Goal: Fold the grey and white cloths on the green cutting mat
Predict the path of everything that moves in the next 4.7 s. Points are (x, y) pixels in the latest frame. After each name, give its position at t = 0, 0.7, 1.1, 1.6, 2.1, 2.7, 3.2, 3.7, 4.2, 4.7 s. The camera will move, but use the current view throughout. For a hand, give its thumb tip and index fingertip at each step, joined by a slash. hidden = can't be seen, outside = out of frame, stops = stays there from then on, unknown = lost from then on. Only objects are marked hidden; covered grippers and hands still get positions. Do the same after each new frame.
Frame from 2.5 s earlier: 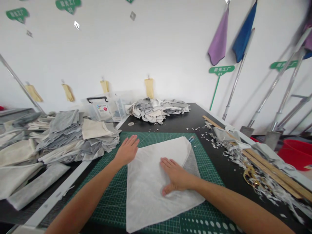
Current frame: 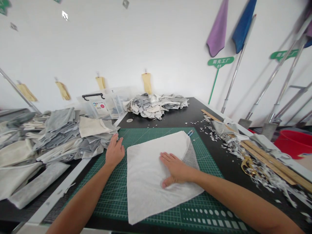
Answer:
left hand: (122, 145)/(123, 138) (127, 148)/(128, 142) (131, 147)/(129, 144) (131, 148)/(130, 150) (134, 151)/(132, 144) (128, 146)/(129, 143) (126, 145)/(127, 144) (127, 145)/(127, 145) (127, 145)/(127, 145) (125, 140)/(126, 141)

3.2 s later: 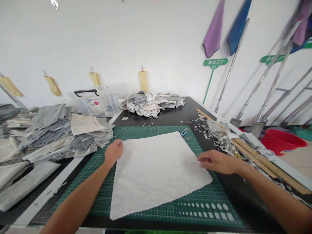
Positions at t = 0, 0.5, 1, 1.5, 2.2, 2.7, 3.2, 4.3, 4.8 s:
grey and white cloth: (157, 172) (155, 173) (155, 173) (154, 166) (157, 172) (156, 176) (157, 179) stops
left hand: (121, 142)/(121, 142) (122, 142)/(122, 143) (122, 142)/(122, 143) (120, 138)/(121, 138) (105, 183)/(113, 176) (107, 200)/(116, 196) (116, 192)/(122, 184) (134, 158)/(135, 159) (130, 144)/(131, 142)
right hand: (203, 163)/(200, 165) (177, 133)/(179, 132) (177, 134)/(178, 131) (177, 123)/(178, 125) (203, 154)/(200, 153) (213, 168)/(206, 166) (192, 166)/(189, 163) (151, 194)/(145, 172) (151, 193)/(145, 174)

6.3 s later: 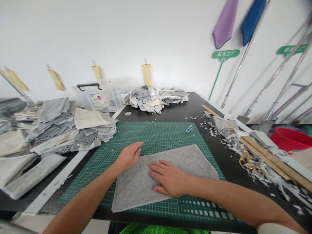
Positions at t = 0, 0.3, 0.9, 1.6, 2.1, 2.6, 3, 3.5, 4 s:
grey and white cloth: (159, 177) (160, 178) (161, 178) (160, 178) (161, 176) (159, 176) (158, 176) (156, 166) (152, 164)
left hand: (140, 151)/(144, 143) (147, 159)/(150, 151) (147, 159)/(150, 151) (147, 159)/(150, 151) (147, 158)/(150, 152) (144, 160)/(141, 154) (132, 161)/(130, 160) (131, 150)/(131, 147) (123, 152)/(126, 147)
right hand: (155, 190)/(149, 174) (165, 184)/(160, 177) (187, 163)/(186, 163) (172, 143)/(174, 145) (169, 144)/(171, 145) (168, 171)/(164, 153) (167, 173)/(163, 153) (159, 162)/(161, 146) (164, 164)/(165, 147)

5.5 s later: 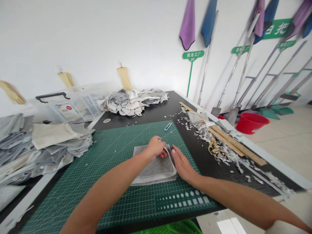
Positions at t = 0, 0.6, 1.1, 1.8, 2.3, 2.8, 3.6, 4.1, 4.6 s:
grey and white cloth: (154, 167) (153, 164) (152, 163) (152, 163) (152, 159) (151, 167) (143, 174) (147, 172) (156, 179)
left hand: (167, 142)/(162, 138) (152, 142)/(152, 140) (139, 149)/(135, 149) (142, 151)/(142, 151) (142, 150)/(145, 150) (137, 160)/(140, 156) (128, 156)/(130, 157) (134, 163)/(132, 166) (153, 167)/(153, 163)
right hand: (173, 151)/(171, 146) (170, 154)/(169, 147) (167, 160)/(170, 146) (167, 160)/(171, 146) (168, 156)/(174, 143) (167, 162)/(166, 161) (156, 154)/(155, 159) (158, 154)/(156, 158) (157, 157)/(156, 162)

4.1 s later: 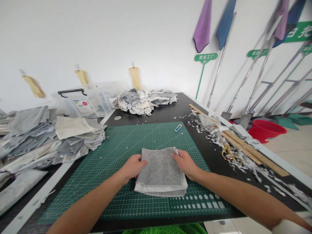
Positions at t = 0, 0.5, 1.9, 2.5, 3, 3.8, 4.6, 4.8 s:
grey and white cloth: (161, 171) (172, 178) (169, 164) (169, 162) (165, 161) (163, 162) (164, 169) (164, 170)
left hand: (148, 161)/(146, 163) (170, 166)/(169, 162) (164, 159)/(166, 160) (168, 163)/(169, 156) (160, 160)/(164, 156) (157, 161)/(163, 158) (161, 171)/(167, 173) (161, 171)/(167, 175)
right hand: (172, 154)/(170, 158) (172, 156)/(170, 162) (175, 157)/(171, 151) (172, 159)/(169, 156) (170, 162)/(169, 165) (174, 170)/(180, 183) (173, 169)/(170, 164) (173, 168)/(172, 169)

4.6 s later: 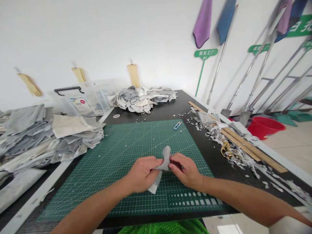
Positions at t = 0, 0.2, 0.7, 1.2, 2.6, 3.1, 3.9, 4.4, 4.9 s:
grey and white cloth: (162, 167) (163, 168) (159, 165) (152, 156) (113, 136) (110, 136) (104, 137) stops
left hand: (159, 168)/(166, 171) (159, 168)/(165, 172) (154, 164)/(162, 165) (146, 155)/(152, 148) (112, 136)/(109, 130) unknown
right hand: (171, 166)/(169, 162) (172, 166)/(170, 167) (174, 159)/(173, 163) (173, 149)/(176, 156) (169, 157)/(169, 160) (171, 159)/(170, 162) (158, 146)/(157, 144) (145, 118)/(146, 115) (144, 110)/(144, 111)

